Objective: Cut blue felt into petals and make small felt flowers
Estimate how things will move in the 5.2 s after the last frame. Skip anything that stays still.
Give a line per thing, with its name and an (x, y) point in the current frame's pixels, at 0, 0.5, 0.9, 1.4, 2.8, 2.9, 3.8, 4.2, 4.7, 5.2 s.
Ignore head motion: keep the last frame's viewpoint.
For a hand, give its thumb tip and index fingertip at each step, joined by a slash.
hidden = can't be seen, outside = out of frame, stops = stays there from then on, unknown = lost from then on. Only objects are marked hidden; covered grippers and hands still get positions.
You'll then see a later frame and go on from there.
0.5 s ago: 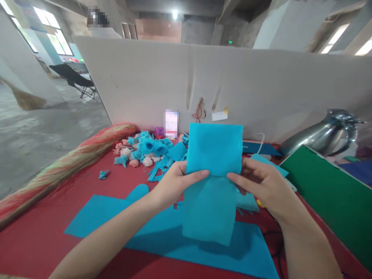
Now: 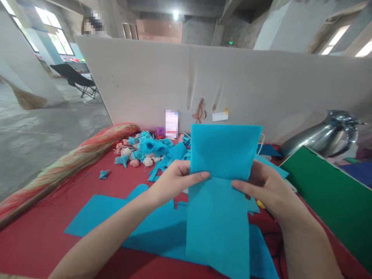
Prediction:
folded blue felt piece: (221, 194) (221, 188) (222, 182) (220, 216) (225, 200) (225, 192) (219, 167) (216, 174) (216, 174) (212, 166)
left hand: (209, 175)/(209, 182) (209, 172)/(208, 181) (207, 173)/(213, 174) (204, 179)/(215, 177) (196, 162)/(197, 177) (188, 147)/(197, 160) (211, 170)/(217, 169) (204, 169)/(203, 168) (218, 184)/(219, 173) (209, 169)/(182, 135)
right hand: (228, 178)/(220, 165) (228, 178)/(215, 165) (231, 176)/(218, 170) (241, 177)/(226, 178) (236, 168)/(235, 171) (242, 163)/(241, 165) (227, 161)/(226, 167) (228, 163)/(224, 170) (221, 166)/(218, 159) (220, 171)/(225, 147)

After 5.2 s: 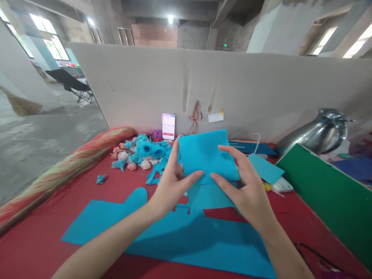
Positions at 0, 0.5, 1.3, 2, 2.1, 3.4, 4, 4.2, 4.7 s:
folded blue felt piece: (206, 167) (210, 169) (211, 201) (213, 236) (211, 245) (211, 212) (219, 176) (214, 170) (213, 168)
left hand: (203, 170)/(177, 138) (207, 177)/(191, 137) (193, 170)/(191, 163) (205, 212)/(210, 219) (205, 221)/(211, 228) (183, 184)/(192, 195) (211, 187)/(208, 194) (206, 179)/(207, 182) (203, 176)/(197, 180)
right hand: (214, 171)/(218, 148) (227, 174)/(227, 175) (223, 197)/(222, 199) (213, 217)/(212, 231) (210, 223)/(214, 241) (208, 174)/(211, 180) (241, 156)/(229, 160) (225, 180)/(215, 166) (222, 175)/(212, 161)

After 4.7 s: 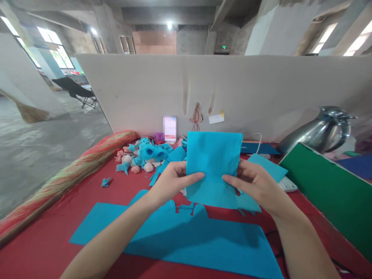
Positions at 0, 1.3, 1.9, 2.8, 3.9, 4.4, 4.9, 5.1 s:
folded blue felt piece: (213, 169) (208, 212) (202, 201) (219, 182) (177, 216) (181, 215) (181, 215) (180, 218)
scissors with red and yellow handles: (208, 175) (208, 175) (208, 175) (208, 175) (208, 175) (209, 192) (255, 232) (270, 260)
left hand: (204, 176)/(198, 181) (187, 190)/(212, 190) (194, 175)/(202, 176) (182, 205)/(195, 180) (177, 213)/(177, 202) (177, 206)/(182, 201) (179, 209)/(183, 204) (182, 216)/(183, 204)
right hand: (222, 175)/(212, 162) (222, 186)/(218, 196) (229, 171)/(223, 175) (241, 165)/(234, 164) (215, 182)/(216, 177) (211, 179)/(212, 172) (227, 189)/(223, 184) (232, 203)/(227, 198)

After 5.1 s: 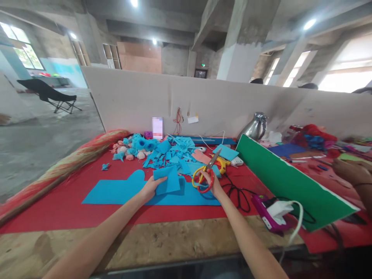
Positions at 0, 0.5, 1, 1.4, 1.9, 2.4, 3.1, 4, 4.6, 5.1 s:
folded blue felt piece: (167, 180) (167, 180) (165, 177) (160, 135) (164, 134) (171, 137) (173, 136) (171, 135) (170, 135) (174, 139)
scissors with red and yellow handles: (207, 170) (209, 171) (209, 168) (202, 162) (192, 168) (194, 165) stops
left hand: (168, 176)/(169, 173) (168, 176)/(168, 173) (167, 173)/(166, 170) (160, 134)/(164, 132) (165, 134)/(166, 134) (171, 136)/(172, 135) (177, 136)/(176, 132) (175, 136)/(174, 131) (175, 136)/(172, 130) (179, 139)/(178, 134)
right hand: (201, 169)/(198, 168) (202, 170)/(198, 172) (202, 167)/(197, 167) (197, 159)/(187, 167) (187, 164)/(183, 182) (189, 160)/(185, 177) (188, 157)/(185, 173) (188, 157)/(187, 175) (184, 162)/(186, 180) (185, 161)/(185, 176)

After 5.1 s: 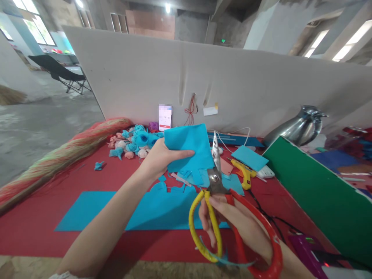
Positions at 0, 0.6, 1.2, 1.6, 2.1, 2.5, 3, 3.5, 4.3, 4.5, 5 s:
folded blue felt piece: (188, 148) (188, 148) (191, 152) (194, 161) (194, 161) (192, 159) (187, 160) (187, 158) (191, 159) (191, 160) (193, 162)
thin blue felt scrap strip: (232, 263) (226, 248) (225, 245) (192, 239) (192, 231) stops
left hand: (196, 151)/(194, 140) (195, 153)/(193, 141) (197, 158)/(196, 147) (198, 165)/(197, 157) (198, 167)/(200, 155) (196, 151)/(197, 147) (189, 153)/(189, 148) (191, 147)/(190, 144) (195, 150)/(192, 147) (196, 150)/(194, 146) (198, 151)/(196, 145)
right hand: (205, 197)/(203, 219) (203, 194)/(202, 212) (204, 188)/(206, 209) (205, 192)/(203, 208) (206, 184)/(204, 202) (206, 187)/(203, 208) (204, 198)/(201, 214) unknown

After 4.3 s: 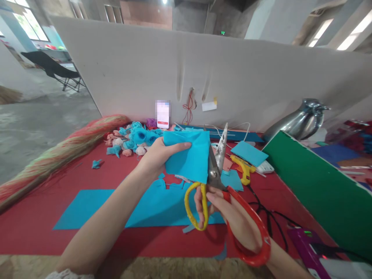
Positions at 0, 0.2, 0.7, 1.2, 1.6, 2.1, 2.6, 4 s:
folded blue felt piece: (188, 156) (188, 157) (190, 158) (193, 166) (192, 165) (193, 164) (193, 164) (211, 159)
scissors with red and yellow handles: (214, 184) (215, 184) (215, 185) (222, 192) (222, 191) (221, 191) (220, 191) (267, 159)
left hand: (191, 146)/(189, 142) (192, 146)/(191, 142) (194, 147)/(193, 141) (190, 150)/(188, 148) (193, 150)/(192, 147) (194, 149)/(192, 146) (196, 150)/(195, 146) (200, 149)/(207, 157)
right hand: (202, 190)/(200, 203) (203, 190)/(203, 204) (204, 189)/(203, 207) (208, 190)/(200, 210) (208, 190)/(201, 214) (209, 189)/(202, 213) (208, 192)/(203, 212) (234, 167)/(238, 166)

